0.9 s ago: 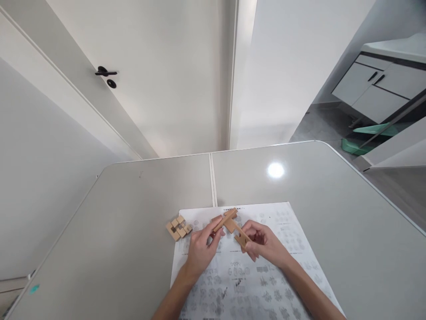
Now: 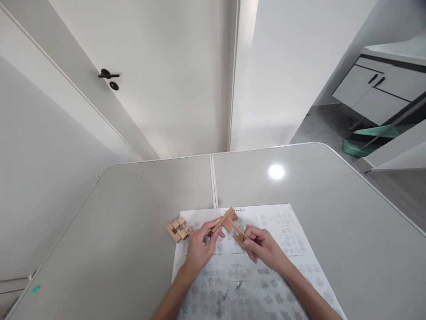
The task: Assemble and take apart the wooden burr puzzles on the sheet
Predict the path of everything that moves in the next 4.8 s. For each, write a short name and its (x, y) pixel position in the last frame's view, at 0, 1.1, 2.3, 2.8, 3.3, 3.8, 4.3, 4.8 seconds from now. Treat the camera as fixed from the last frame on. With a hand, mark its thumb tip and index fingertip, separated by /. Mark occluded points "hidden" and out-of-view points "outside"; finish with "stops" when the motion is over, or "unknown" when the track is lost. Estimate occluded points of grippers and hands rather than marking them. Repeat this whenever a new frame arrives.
flat brown slotted puzzle piece: (223, 220) (223, 219) (224, 220) (228, 223) (232, 227) (229, 227) (231, 227) (232, 229)
left hand: (219, 229)/(221, 220) (219, 230)/(221, 220) (219, 231)/(222, 216) (222, 235)/(227, 221) (225, 235)/(228, 224) (225, 234)/(227, 228) (225, 235)/(227, 231) (225, 236)/(227, 232)

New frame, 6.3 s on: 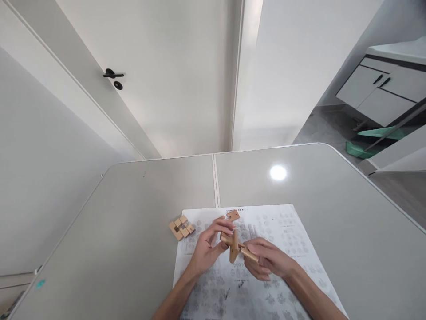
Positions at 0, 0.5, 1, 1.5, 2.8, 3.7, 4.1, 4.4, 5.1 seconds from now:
flat brown slotted puzzle piece: (234, 246) (224, 222) (220, 227) (216, 227) (232, 235) (230, 241) (229, 242) (243, 216) (278, 201)
flat brown notched puzzle piece: (245, 252) (223, 236) (223, 239) (218, 238) (231, 262) (233, 258) (231, 259) (248, 213) (277, 200)
flat brown C-shaped puzzle piece: (231, 216) (231, 216) (231, 226) (241, 218) (237, 238) (228, 243) (227, 247) (242, 214) (279, 202)
left hand: (229, 243)/(231, 240) (209, 219)/(212, 227) (211, 219)/(215, 226) (209, 216)/(213, 225) (230, 229)/(233, 241) (228, 229)/(237, 236) (227, 226)/(236, 238) (217, 214)/(232, 213) (220, 227)/(229, 231)
right hand: (247, 246)/(255, 266) (243, 230)/(237, 223) (239, 233)/(235, 229) (245, 224)/(243, 223) (244, 252)/(245, 243) (237, 249)/(238, 257) (238, 255)/(238, 266) (250, 224)/(246, 234) (268, 209)/(265, 212)

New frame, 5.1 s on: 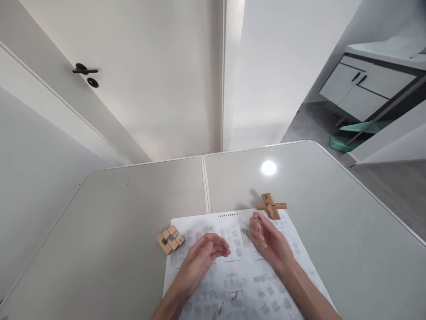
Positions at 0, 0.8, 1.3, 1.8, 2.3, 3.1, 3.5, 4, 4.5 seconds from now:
light wooden block burr puzzle: (170, 239) (172, 240) (200, 241) (218, 243) (216, 242) (216, 242) (218, 246) stops
left hand: (211, 241)/(222, 244) (180, 243)/(169, 228) (206, 247)/(200, 227) (225, 256)/(221, 227) (217, 257)/(211, 230) (221, 257)/(214, 227) (224, 262)/(219, 230) (228, 269)/(221, 233) (229, 274)/(223, 237)
right hand: (261, 216)/(258, 219) (247, 219)/(247, 227) (246, 219)/(246, 227) (236, 234)/(238, 240) (224, 255)/(223, 244) (228, 250)/(220, 242) (228, 248)/(221, 243) (229, 244)/(225, 240) (230, 241)/(226, 243)

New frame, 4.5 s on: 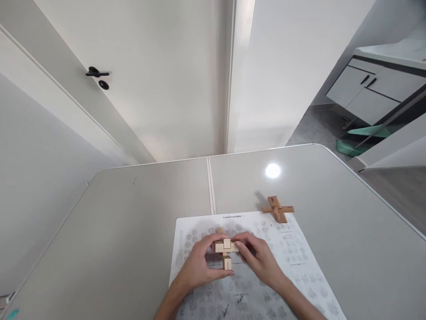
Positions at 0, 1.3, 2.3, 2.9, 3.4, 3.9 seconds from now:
light wooden block burr puzzle: (226, 246) (212, 231) (215, 233) (226, 241) (230, 246) (230, 249)
left hand: (234, 276)/(229, 239) (220, 242)/(209, 223) (225, 247)/(213, 223) (227, 252)/(226, 231) (228, 256)/(233, 237) (230, 257)/(233, 236)
right hand: (236, 243)/(231, 244) (229, 255)/(225, 243) (238, 242)/(237, 238) (235, 250)/(236, 250) (236, 251)/(242, 244) (236, 254)/(242, 242)

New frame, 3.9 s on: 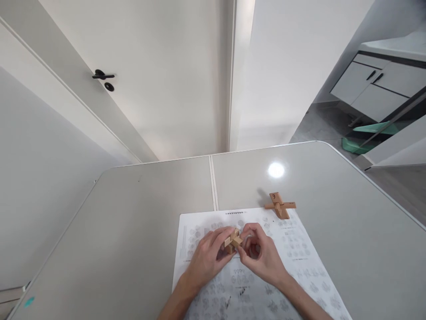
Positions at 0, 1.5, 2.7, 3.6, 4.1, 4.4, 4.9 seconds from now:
light wooden block burr puzzle: (232, 242) (229, 245) (258, 205) stops
left hand: (232, 250)/(235, 230) (237, 261)/(236, 233) (224, 233)/(226, 227) (224, 234)/(226, 227) (184, 194)/(183, 188) stops
right hand: (238, 248)/(244, 236) (238, 243)/(236, 251) (250, 221)/(251, 231) (245, 227)/(251, 237) stops

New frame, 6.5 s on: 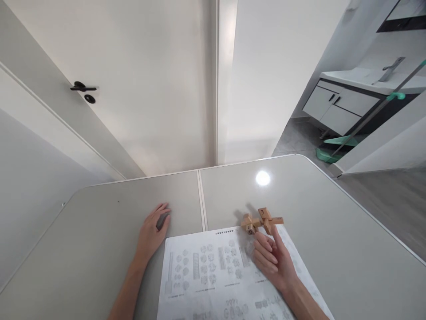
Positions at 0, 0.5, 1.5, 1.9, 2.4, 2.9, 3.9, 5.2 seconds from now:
flat brown slotted puzzle piece: (268, 221) (269, 219) (275, 220) (242, 254) (242, 264) (234, 262) (231, 251) (209, 233)
flat brown notched puzzle piece: (267, 219) (267, 218) (274, 216) (247, 254) (248, 262) (240, 266) (234, 250) (204, 235)
flat brown C-shaped puzzle piece: (270, 222) (271, 221) (276, 223) (241, 256) (240, 264) (235, 269) (254, 249) (234, 256)
left hand: (169, 217)/(171, 212) (169, 216)/(172, 212) (170, 216)/(172, 211) (180, 215)/(181, 211) (231, 270)/(255, 252) (236, 279)/(245, 254) (230, 260)/(235, 241) (196, 225)/(217, 224)
right hand: (272, 226)/(272, 252) (273, 222)/(273, 241) (272, 229)/(273, 251) (244, 275)/(256, 301) (248, 287)/(263, 311) (241, 280)/(240, 299) (259, 264)/(259, 287) (237, 266)/(245, 291)

